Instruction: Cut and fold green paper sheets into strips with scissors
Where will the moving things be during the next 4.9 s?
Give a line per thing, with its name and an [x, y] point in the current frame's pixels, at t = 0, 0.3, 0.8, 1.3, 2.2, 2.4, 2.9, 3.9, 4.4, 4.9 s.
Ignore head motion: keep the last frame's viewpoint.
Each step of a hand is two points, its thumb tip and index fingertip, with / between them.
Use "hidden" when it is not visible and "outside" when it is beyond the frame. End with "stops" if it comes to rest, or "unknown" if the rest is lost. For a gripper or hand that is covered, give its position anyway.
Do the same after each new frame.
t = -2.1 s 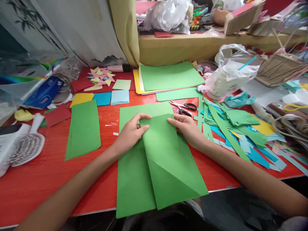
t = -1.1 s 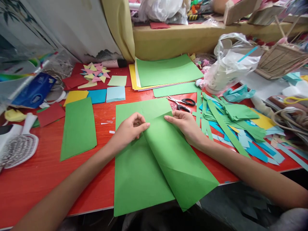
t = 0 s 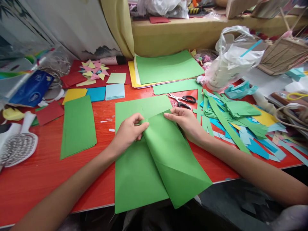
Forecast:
folded green paper with diagonal crease: [173, 156] [171, 156] [170, 156] [171, 154] [173, 153] [173, 154] [173, 154] [170, 151] [162, 142] [170, 148]
left hand: [150, 123]/[142, 126] [149, 122]/[141, 122] [147, 121]/[143, 115] [147, 118]/[141, 120] [148, 119]/[141, 126] [148, 118]/[141, 126] [147, 119]/[140, 127] [146, 116]/[143, 119] [150, 119]/[145, 124] [154, 121]/[148, 126]
right hand: [164, 115]/[168, 117] [165, 114]/[169, 117] [165, 114]/[168, 116] [168, 110]/[171, 113] [170, 108]/[174, 112] [169, 109]/[172, 111] [169, 107]/[168, 110] [141, 111]/[141, 113] [146, 93]/[147, 96] [147, 104]/[155, 108]

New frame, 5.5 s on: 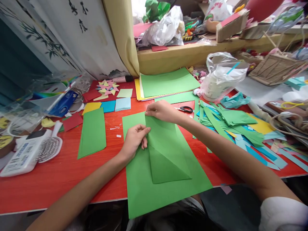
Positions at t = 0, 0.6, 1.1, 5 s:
folded green paper with diagonal crease: [165, 149] [163, 137] [168, 128] [158, 148]
left hand: [152, 127]/[148, 132] [153, 129]/[149, 133] [156, 132]/[151, 137] [146, 124]/[145, 126]
right hand: [146, 113]/[148, 116] [152, 100]/[155, 105] [161, 92]/[161, 96] unknown

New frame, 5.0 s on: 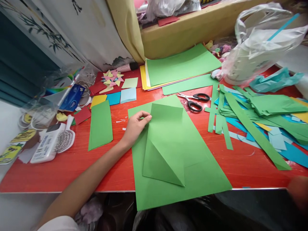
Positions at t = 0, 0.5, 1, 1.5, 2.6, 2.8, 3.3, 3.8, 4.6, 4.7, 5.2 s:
folded green paper with diagonal crease: [165, 142] [165, 143] [162, 141] [163, 154] [161, 134] [165, 125] [171, 111] [167, 114] [146, 155] [145, 155] [147, 145]
left hand: [152, 117]/[151, 119] [152, 116]/[150, 119] [147, 116]/[146, 117] [149, 115]/[147, 117] [151, 117]/[149, 119] [151, 117]/[149, 119] [147, 116]/[145, 118] [130, 129]/[126, 131] [147, 115]/[147, 116] [148, 115]/[147, 115] [147, 115]/[145, 116]

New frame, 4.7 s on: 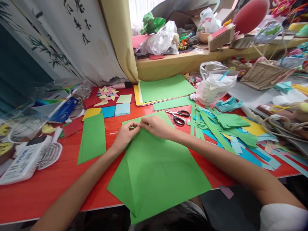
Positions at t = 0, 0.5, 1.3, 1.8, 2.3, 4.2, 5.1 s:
folded green paper with diagonal crease: [139, 165] [141, 155] [151, 138] [155, 131] [155, 132] [151, 142] [149, 154]
left hand: [142, 127]/[142, 128] [141, 127]/[140, 128] [142, 128]/[140, 129] [142, 128]/[139, 130] [142, 129]/[139, 130] [136, 126]/[135, 127] [143, 132]/[139, 134]
right hand: [140, 124]/[145, 129] [144, 116]/[147, 121] [156, 104]/[157, 109] [161, 100]/[161, 104] [168, 96]/[169, 103] [152, 111]/[156, 116] [148, 117]/[148, 120]

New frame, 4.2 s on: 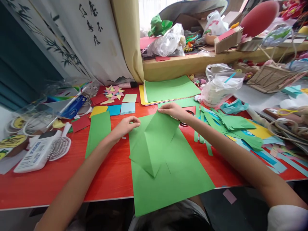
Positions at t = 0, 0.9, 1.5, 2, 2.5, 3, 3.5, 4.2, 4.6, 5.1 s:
folded green paper with diagonal crease: [155, 140] [153, 151] [158, 133] [164, 125] [160, 134] [137, 161] [142, 153] [159, 132] [163, 126] [154, 140]
left hand: [141, 124]/[140, 125] [148, 130]/[144, 131] [147, 128]/[144, 129] [147, 129]/[144, 130] [144, 126]/[143, 127] [147, 126]/[146, 126] [147, 125]/[145, 127] [147, 127]/[146, 129] [143, 129]/[141, 132] [143, 124]/[143, 124]
right hand: [158, 110]/[161, 116] [153, 116]/[154, 118] [164, 102]/[165, 105] [174, 96]/[175, 99] [165, 106]/[167, 109] [146, 123]/[149, 128] [150, 117]/[152, 121] [168, 100]/[169, 104] [174, 99]/[175, 103] [159, 110]/[163, 115]

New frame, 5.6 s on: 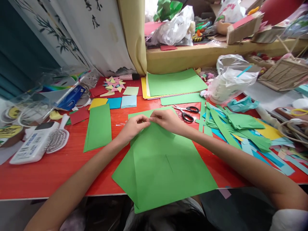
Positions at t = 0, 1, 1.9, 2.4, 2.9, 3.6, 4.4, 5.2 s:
folded green paper with diagonal crease: [144, 160] [163, 128] [157, 126] [141, 156] [156, 138] [170, 120] [154, 124] [143, 109]
left hand: [151, 122]/[149, 124] [152, 123]/[149, 125] [142, 114]/[141, 114] [148, 122]/[149, 124] [148, 124]/[147, 126] [147, 124]/[146, 126] [144, 119]/[142, 122] [133, 112]/[133, 113]
right hand: [150, 119]/[152, 123] [173, 94]/[174, 99] [171, 98]/[172, 103] [150, 118]/[151, 122] [165, 102]/[165, 107] [183, 89]/[181, 94] [171, 90]/[170, 98] [164, 123]/[163, 112]

